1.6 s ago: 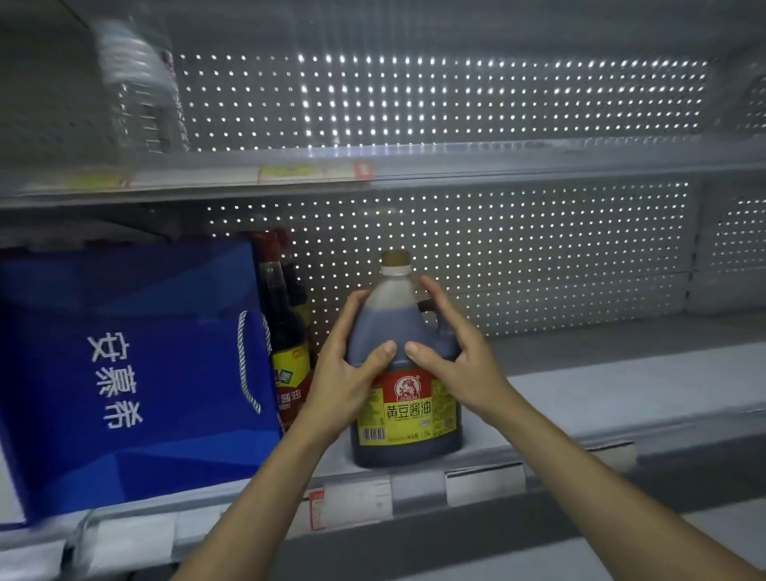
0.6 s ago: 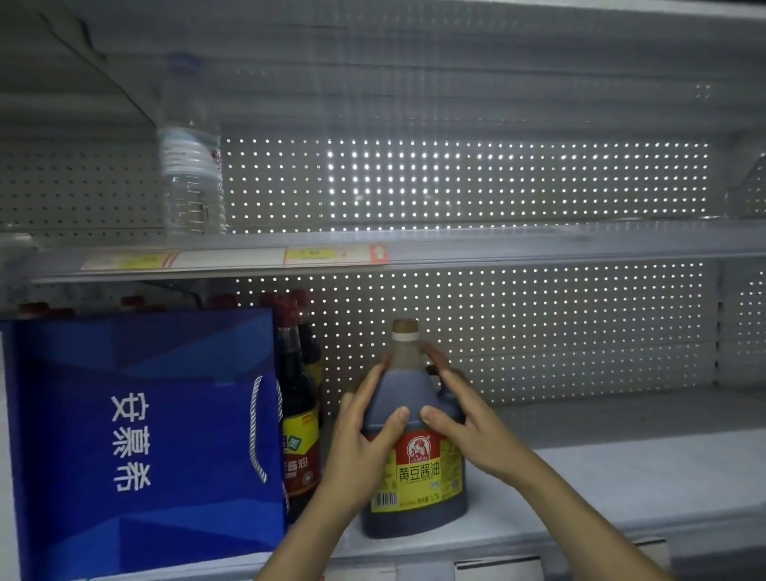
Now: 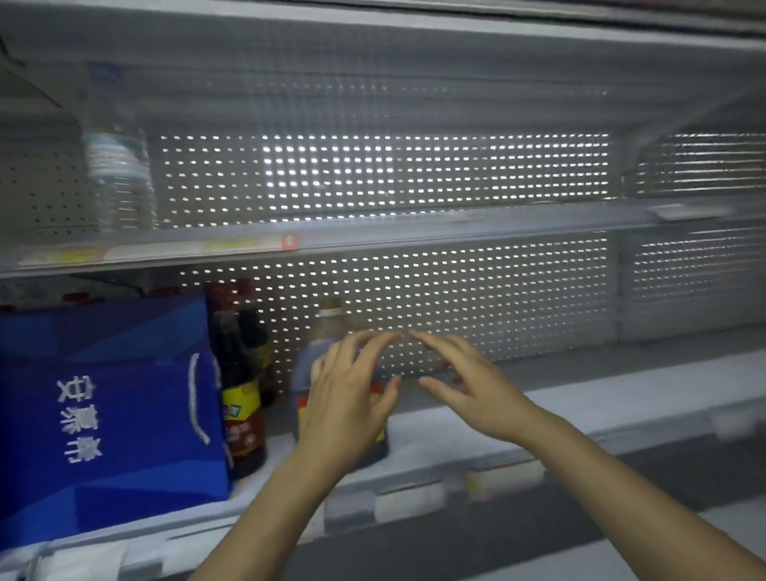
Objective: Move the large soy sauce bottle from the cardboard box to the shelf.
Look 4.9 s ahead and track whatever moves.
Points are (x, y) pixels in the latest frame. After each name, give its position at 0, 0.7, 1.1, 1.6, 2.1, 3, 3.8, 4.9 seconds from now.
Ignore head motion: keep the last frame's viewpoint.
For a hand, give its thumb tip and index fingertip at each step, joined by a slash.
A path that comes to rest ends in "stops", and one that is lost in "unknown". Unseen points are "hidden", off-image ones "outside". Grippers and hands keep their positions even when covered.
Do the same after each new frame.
left hand: (396, 376)/(395, 332) outside unknown
right hand: (420, 376)/(411, 330) outside unknown

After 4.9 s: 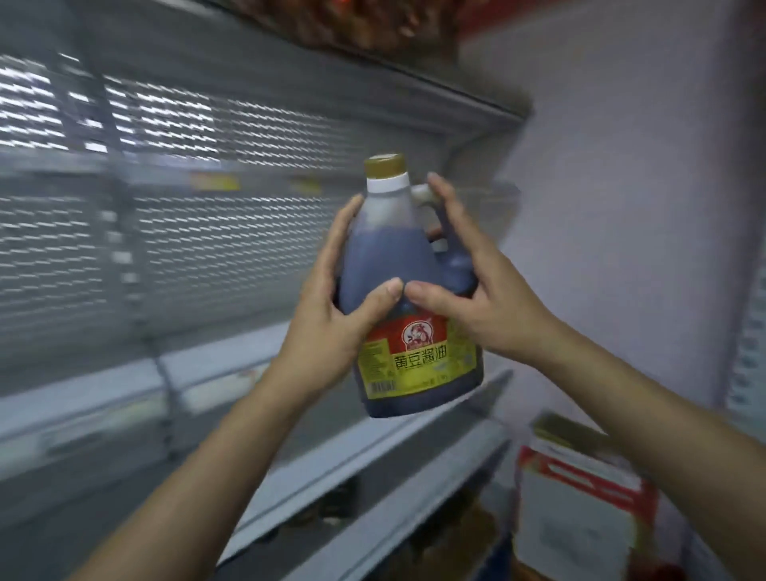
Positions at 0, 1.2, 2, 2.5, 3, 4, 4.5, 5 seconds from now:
large gold-capped soy sauce jug: (409, 300) hidden outside outside outside hidden hidden hidden

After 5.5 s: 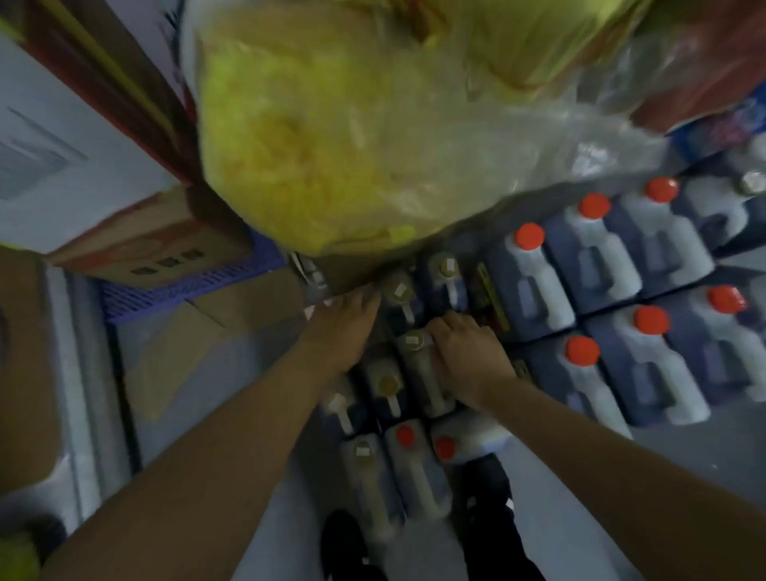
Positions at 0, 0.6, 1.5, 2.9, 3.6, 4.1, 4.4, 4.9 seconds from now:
large gold-capped soy sauce jug: (401, 301) (388, 310) (354, 322) hidden hidden hidden hidden hidden
left hand: (353, 335)/(374, 285) (374, 301)/(382, 264) (363, 346)/(337, 307) unknown
right hand: (434, 342)/(431, 325) (401, 313)/(405, 310) (381, 319)/(365, 303) unknown

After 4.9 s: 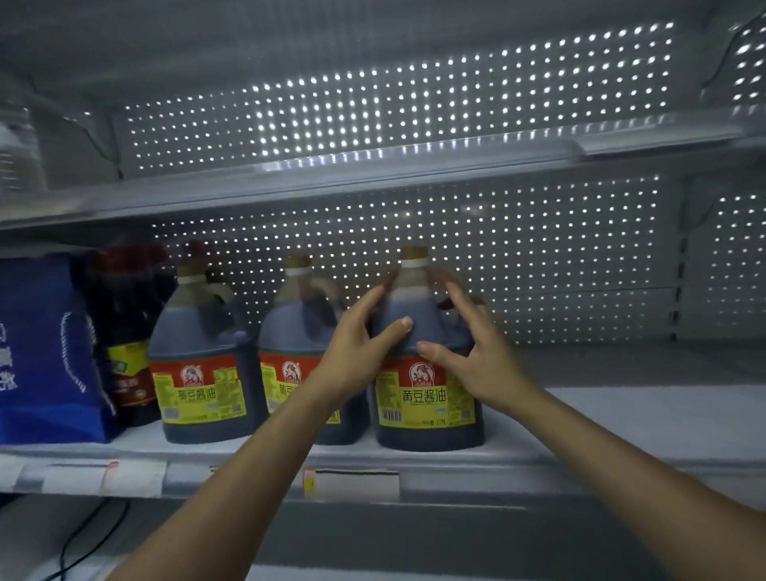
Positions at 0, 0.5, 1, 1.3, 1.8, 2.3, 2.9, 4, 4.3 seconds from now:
large gold-capped soy sauce jug: (423, 359) (402, 356) (396, 358) (398, 343) stops
left hand: (411, 317)/(393, 283) (399, 309)/(393, 278) (399, 316)/(393, 276) (440, 387)/(452, 346) unknown
right hand: (420, 344)/(443, 277) (394, 344)/(431, 277) (417, 348)/(431, 276) (563, 424)/(554, 371) unknown

